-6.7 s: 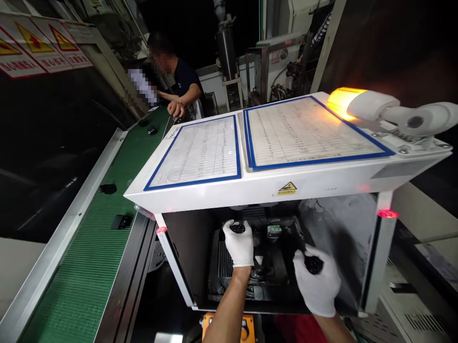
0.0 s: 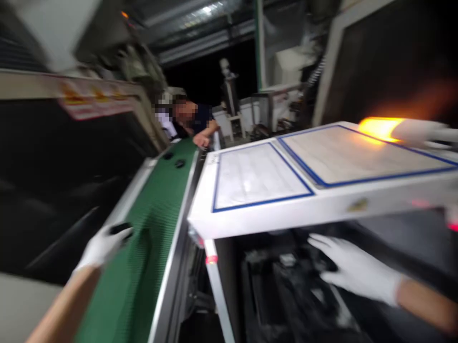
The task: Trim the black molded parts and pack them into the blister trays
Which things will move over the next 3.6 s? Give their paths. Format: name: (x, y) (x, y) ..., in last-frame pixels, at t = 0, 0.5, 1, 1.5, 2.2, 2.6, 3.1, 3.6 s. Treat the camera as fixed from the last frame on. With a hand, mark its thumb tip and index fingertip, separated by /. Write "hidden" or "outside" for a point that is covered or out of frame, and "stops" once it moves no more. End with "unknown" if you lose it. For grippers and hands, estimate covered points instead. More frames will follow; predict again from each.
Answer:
black molded plastic housing: hidden (287, 263) (299, 255) hidden hidden hidden hidden hidden
right hand: (329, 276)/(312, 245) (330, 276)/(315, 241) (329, 274)/(317, 241) (329, 274)/(316, 240) (328, 275)/(318, 235) (327, 276)/(322, 238) outside outside

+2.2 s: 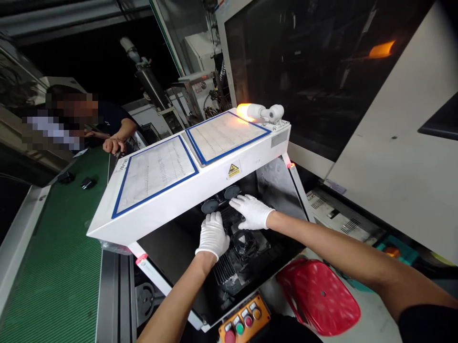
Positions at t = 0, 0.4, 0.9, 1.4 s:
left hand: (224, 233)/(219, 213) (229, 227)/(217, 209) outside unknown
right hand: (240, 226)/(230, 202) (239, 227)/(232, 203) outside outside

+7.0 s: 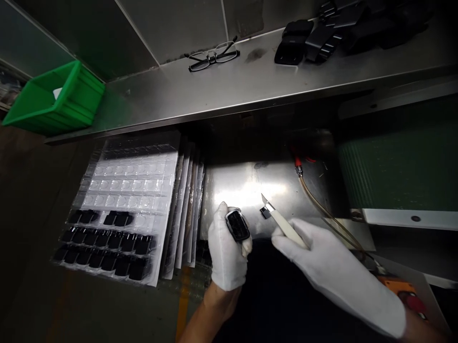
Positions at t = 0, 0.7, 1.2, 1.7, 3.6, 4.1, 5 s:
black molded plastic housing: (266, 212) (266, 212) (266, 212) (266, 212) (266, 212) (274, 209) (263, 227)
black molded plastic housing: (237, 226) (246, 229) (252, 232) (256, 235) (237, 212) stops
white-handled trimming knife: hidden (271, 217) (271, 214) hidden (299, 190) (325, 207) (290, 229)
left hand: (225, 204)/(243, 230) (235, 205)/(249, 229) (241, 207)/(255, 229) (246, 207)/(266, 231) (241, 202)/(243, 210) (260, 213)/(262, 200) (231, 226)/(275, 218)

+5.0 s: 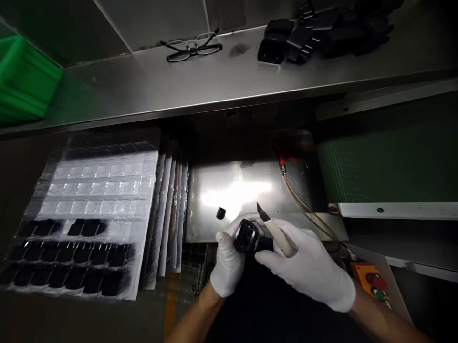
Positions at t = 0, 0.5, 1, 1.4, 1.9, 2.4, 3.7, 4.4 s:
black molded plastic housing: (246, 236) (243, 241) (249, 239) (248, 242) (243, 234) (248, 250) (243, 238) (244, 209)
white-handled trimming knife: (275, 230) (264, 231) (265, 229) (264, 231) (272, 230) (267, 238) (281, 219) (268, 201)
left hand: (215, 231)/(261, 219) (205, 237)/(254, 217) (210, 229)/(254, 216) (214, 227)/(252, 217) (221, 220)/(241, 207) (219, 256)/(243, 218) (233, 223)/(250, 231) (243, 219)/(236, 215)
right hand: (258, 253)/(254, 230) (245, 258)/(244, 229) (247, 255)/(244, 230) (246, 256)/(243, 228) (253, 251)/(252, 229) (253, 252)/(244, 239) (268, 231)/(267, 217) (268, 204)/(273, 201)

